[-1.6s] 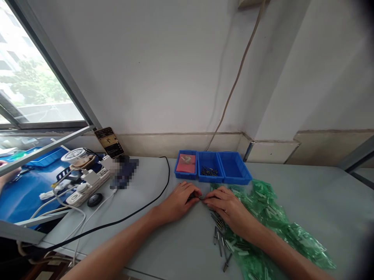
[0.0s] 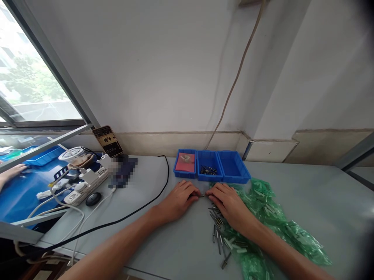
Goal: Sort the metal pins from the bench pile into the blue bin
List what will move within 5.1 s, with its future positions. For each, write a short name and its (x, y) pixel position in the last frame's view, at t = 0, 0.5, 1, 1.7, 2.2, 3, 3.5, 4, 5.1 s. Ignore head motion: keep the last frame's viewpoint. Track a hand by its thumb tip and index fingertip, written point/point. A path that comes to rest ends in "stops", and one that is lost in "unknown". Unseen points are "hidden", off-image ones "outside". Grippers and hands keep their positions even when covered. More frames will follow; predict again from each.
right hand: (211, 195)/(206, 197) (211, 196)/(207, 199) (211, 196)/(208, 200) (211, 196)/(209, 200) (212, 196)/(209, 200) (212, 197)/(209, 201) (212, 196)/(209, 201) (212, 195)/(209, 200) (217, 187)/(215, 192)

